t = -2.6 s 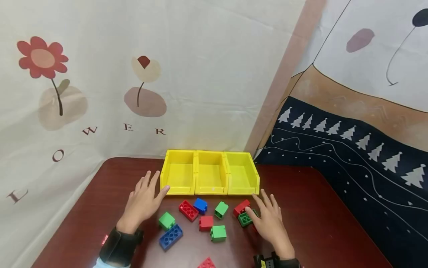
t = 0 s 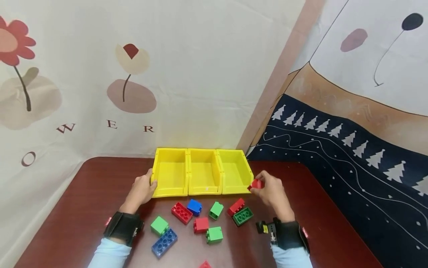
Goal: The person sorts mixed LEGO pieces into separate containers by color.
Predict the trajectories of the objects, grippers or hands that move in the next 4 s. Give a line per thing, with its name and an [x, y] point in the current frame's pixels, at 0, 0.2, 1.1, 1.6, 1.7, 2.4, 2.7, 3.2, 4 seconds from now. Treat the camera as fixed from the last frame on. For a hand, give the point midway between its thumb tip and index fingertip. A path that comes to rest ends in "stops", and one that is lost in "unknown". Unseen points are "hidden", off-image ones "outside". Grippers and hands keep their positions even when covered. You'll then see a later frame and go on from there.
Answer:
small red brick: [255, 185] [249, 169] [228, 165] stops
right hand: [256, 187] [249, 170] [228, 169] [226, 169] [226, 169] [239, 162] [234, 191] [234, 210] [237, 201]

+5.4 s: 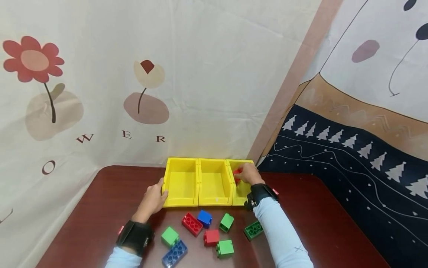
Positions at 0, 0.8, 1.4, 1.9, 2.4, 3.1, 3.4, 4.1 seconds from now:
flat red brick: hidden hidden hidden hidden hidden [247, 168] [245, 173] [242, 187]
right hand: [237, 177] [230, 182] outside unknown

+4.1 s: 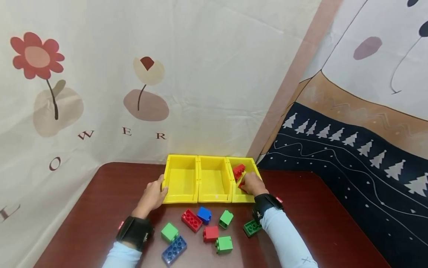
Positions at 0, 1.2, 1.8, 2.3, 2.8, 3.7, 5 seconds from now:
square red brick: [211, 234] [207, 234] [207, 233] [236, 175] [242, 171] [241, 175] [239, 186]
right hand: [243, 190] [205, 237] [206, 235] [234, 179] [244, 176] [243, 178] [191, 226]

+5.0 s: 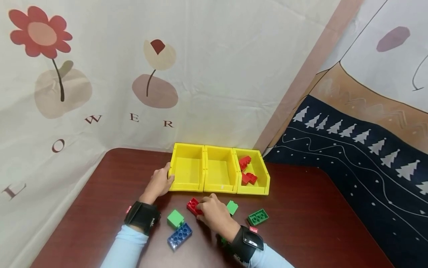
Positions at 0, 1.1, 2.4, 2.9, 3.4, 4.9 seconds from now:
long red brick: [195, 207] [250, 157] [249, 171] stops
square light green brick: [232, 207] [232, 207] [232, 207] [232, 207] [228, 211] [211, 163]
right hand: [197, 216] [250, 163] [254, 171] [239, 188] [228, 213] [210, 165]

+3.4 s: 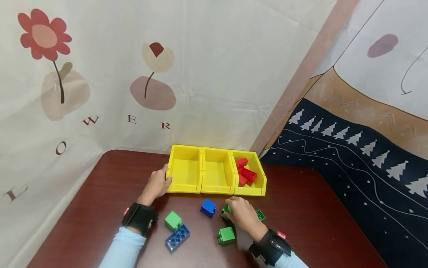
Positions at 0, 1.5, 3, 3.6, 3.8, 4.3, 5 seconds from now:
square light green brick: [226, 211] [209, 164] [208, 168] stops
square light green brick: [226, 235] [226, 235] [226, 235] [219, 237] [221, 239] [223, 198] [210, 161]
right hand: [226, 213] [208, 166] [184, 195] [216, 243] [221, 241] [221, 201] [210, 160]

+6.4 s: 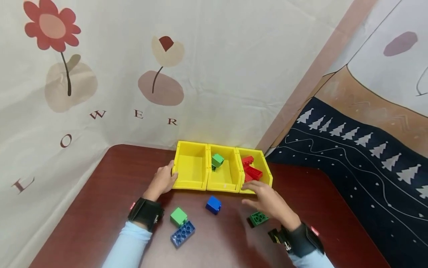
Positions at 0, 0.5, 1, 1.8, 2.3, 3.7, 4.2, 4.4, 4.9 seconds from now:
long dark green brick: [258, 218] [258, 220] [257, 219] [219, 170] [215, 173] [218, 177] stops
square light green brick: [179, 217] [179, 217] [179, 217] [179, 217] [179, 217] [178, 215] [178, 216] [179, 213] [217, 166]
right hand: [243, 197] [260, 223] [259, 220] [220, 173] [216, 178] [177, 217] [177, 219] [179, 215] [216, 169]

